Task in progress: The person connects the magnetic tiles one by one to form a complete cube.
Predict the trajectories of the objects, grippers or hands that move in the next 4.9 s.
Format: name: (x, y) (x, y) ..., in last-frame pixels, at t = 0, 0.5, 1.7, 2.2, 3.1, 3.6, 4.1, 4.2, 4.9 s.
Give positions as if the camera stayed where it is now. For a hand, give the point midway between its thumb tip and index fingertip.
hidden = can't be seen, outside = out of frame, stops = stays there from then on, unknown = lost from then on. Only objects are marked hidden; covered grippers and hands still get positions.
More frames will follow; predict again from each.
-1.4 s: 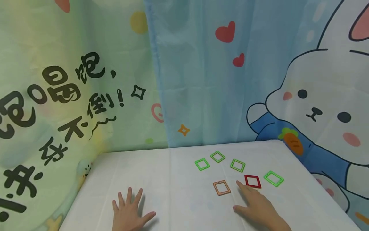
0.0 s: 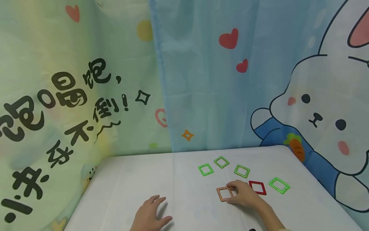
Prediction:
orange square magnetic tile: (225, 194) (220, 195) (220, 195) (211, 196) (189, 202) stops
green square magnetic tile: (206, 169) (206, 169) (206, 169) (206, 169) (206, 169) (205, 170) (205, 169) (205, 168) (203, 177)
left hand: (182, 202) (200, 196) (227, 191) (217, 191) (197, 195) stops
right hand: (235, 189) (233, 188) (234, 182) (227, 169) (216, 165) (216, 164) (217, 164) (216, 163) (216, 169)

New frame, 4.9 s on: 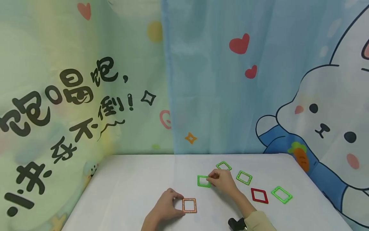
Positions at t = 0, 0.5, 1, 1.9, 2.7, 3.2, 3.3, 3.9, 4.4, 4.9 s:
green square magnetic tile: (204, 181) (199, 186) (191, 190) (189, 194) (188, 195) (185, 195) (186, 194) (182, 193) stops
left hand: (197, 200) (196, 200) (196, 200) (196, 199) (196, 191) (194, 195) stops
right hand: (218, 174) (213, 180) (206, 184) (204, 187) (204, 186) (223, 166) (226, 162) (235, 163) (237, 165) (238, 167)

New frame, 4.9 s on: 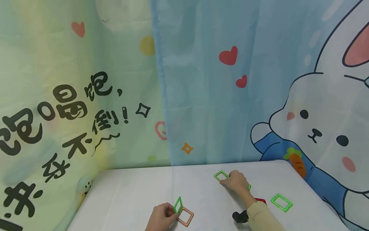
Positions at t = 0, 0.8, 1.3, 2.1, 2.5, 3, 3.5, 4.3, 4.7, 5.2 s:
green square magnetic tile: (221, 176) (218, 176) (211, 180) (196, 196) (192, 203) (190, 207) stops
left hand: (190, 207) (191, 207) (191, 206) (191, 207) (191, 207) (191, 208) (192, 208) (192, 209) (188, 202) (194, 199)
right hand: (236, 176) (232, 171) (224, 173) (211, 189) (207, 196) (205, 202) stops

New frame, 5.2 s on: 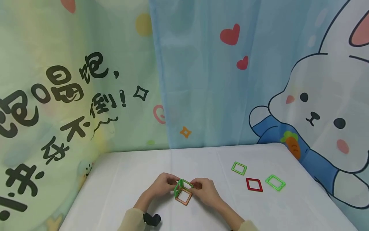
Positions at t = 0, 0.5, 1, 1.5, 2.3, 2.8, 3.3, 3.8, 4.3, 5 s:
green square magnetic tile: (178, 189) (179, 190) (180, 193) (183, 197) stops
green square magnetic tile: (239, 168) (239, 168) (239, 168) (239, 168) (239, 168) (239, 169) (239, 168) (235, 165) (213, 169) (198, 181)
left hand: (193, 180) (193, 181) (193, 183) (193, 187) (192, 188) (192, 186) stops
right hand: (201, 182) (201, 180) (200, 178) (215, 172) (251, 163) (253, 165) (253, 165) (246, 160) (227, 164) (212, 176)

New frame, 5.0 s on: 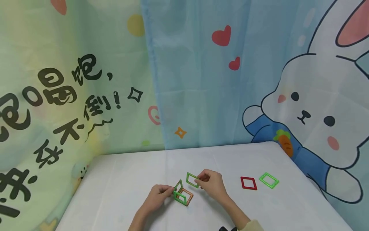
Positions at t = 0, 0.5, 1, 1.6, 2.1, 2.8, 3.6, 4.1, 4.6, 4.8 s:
green square magnetic tile: (193, 180) (191, 184) (189, 187) (188, 187) (188, 185) (188, 187) (186, 185) (186, 186) (183, 185) (182, 185)
left hand: (188, 184) (188, 184) (188, 183) (188, 184) (189, 183) (194, 175) (194, 175) (194, 175) (192, 176) (191, 177)
right hand: (207, 175) (205, 178) (204, 180) (203, 181) (203, 179) (202, 179) (202, 178) (201, 178) (213, 179) (221, 178)

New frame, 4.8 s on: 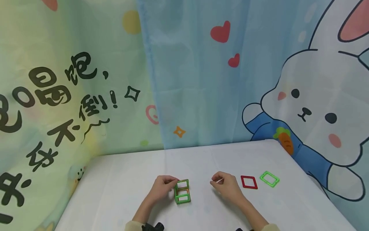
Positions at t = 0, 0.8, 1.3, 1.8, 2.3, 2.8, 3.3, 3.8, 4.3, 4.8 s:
green square magnetic tile: (183, 199) (184, 199) (187, 199) (187, 199) (189, 199) stops
green square magnetic tile: (175, 192) (176, 195) (178, 196) (178, 197) (180, 198) stops
red square magnetic tile with green back: (249, 182) (249, 182) (248, 181) (245, 180) (233, 177) (221, 178) (203, 181) (197, 183) (193, 186) (191, 188)
right hand: (221, 177) (250, 179) (251, 181) (249, 180) (242, 177) (232, 173) (217, 175) (210, 177) (207, 178) (206, 181)

